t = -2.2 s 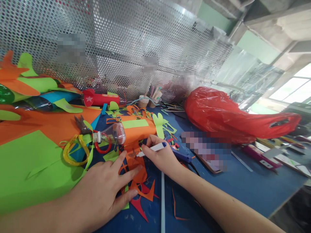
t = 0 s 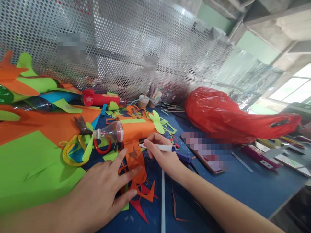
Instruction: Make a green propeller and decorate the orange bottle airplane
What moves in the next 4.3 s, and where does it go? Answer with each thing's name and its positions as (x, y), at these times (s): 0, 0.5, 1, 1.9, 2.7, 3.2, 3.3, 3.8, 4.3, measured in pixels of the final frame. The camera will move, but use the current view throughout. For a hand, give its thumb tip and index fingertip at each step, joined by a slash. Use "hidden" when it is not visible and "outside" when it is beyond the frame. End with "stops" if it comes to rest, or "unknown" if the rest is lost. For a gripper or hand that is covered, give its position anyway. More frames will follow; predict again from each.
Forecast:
white marker with blue end: (159, 147) (154, 153) (151, 154) (151, 154) (152, 154) (154, 153) (155, 153) (174, 165) (184, 161)
blue hot glue gun with glue stick: (181, 155) (181, 155) (181, 155) (181, 155) (181, 155) (181, 155) (181, 155) (181, 155) (173, 144)
right hand: (145, 137)/(149, 147) (140, 149)/(148, 152) (138, 150)/(147, 154) (139, 150)/(147, 154) (139, 149)/(148, 153) (148, 136)/(148, 154) (150, 136)/(150, 157) (163, 146)/(167, 173) (183, 158)/(173, 152)

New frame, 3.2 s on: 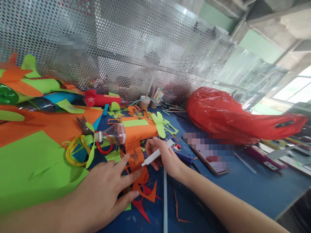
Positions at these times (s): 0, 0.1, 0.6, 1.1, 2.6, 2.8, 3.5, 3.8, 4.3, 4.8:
white marker with blue end: (156, 154) (157, 154) (176, 166) (187, 162) (174, 139) (159, 142) (152, 153) stops
blue hot glue gun with glue stick: (182, 155) (182, 155) (182, 155) (175, 144) (176, 140) stops
right hand: (151, 136)/(150, 155) (152, 137)/(152, 158) (165, 146)/(170, 173) (185, 159)/(175, 153) (161, 131)/(158, 134) (151, 138)/(150, 140) (141, 149)/(149, 153) stops

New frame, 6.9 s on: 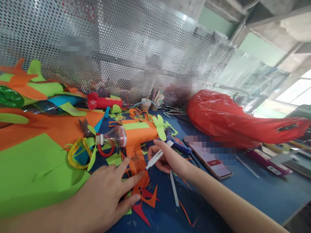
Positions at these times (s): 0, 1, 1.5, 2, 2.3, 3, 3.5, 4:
white marker with blue end: (158, 155) (181, 149) (184, 156) (194, 150) (197, 144) (201, 174) (186, 181) (186, 171)
blue hot glue gun with glue stick: (178, 145) (171, 138) (172, 138) (183, 136) (179, 137) (176, 155) (170, 156) (173, 151)
right hand: (152, 141)/(151, 161) (183, 149)/(177, 143) (184, 147)/(178, 146) (187, 144)/(188, 143) (181, 143)/(188, 141) (182, 163)/(187, 164) (175, 169)/(170, 169) (175, 167)/(172, 161)

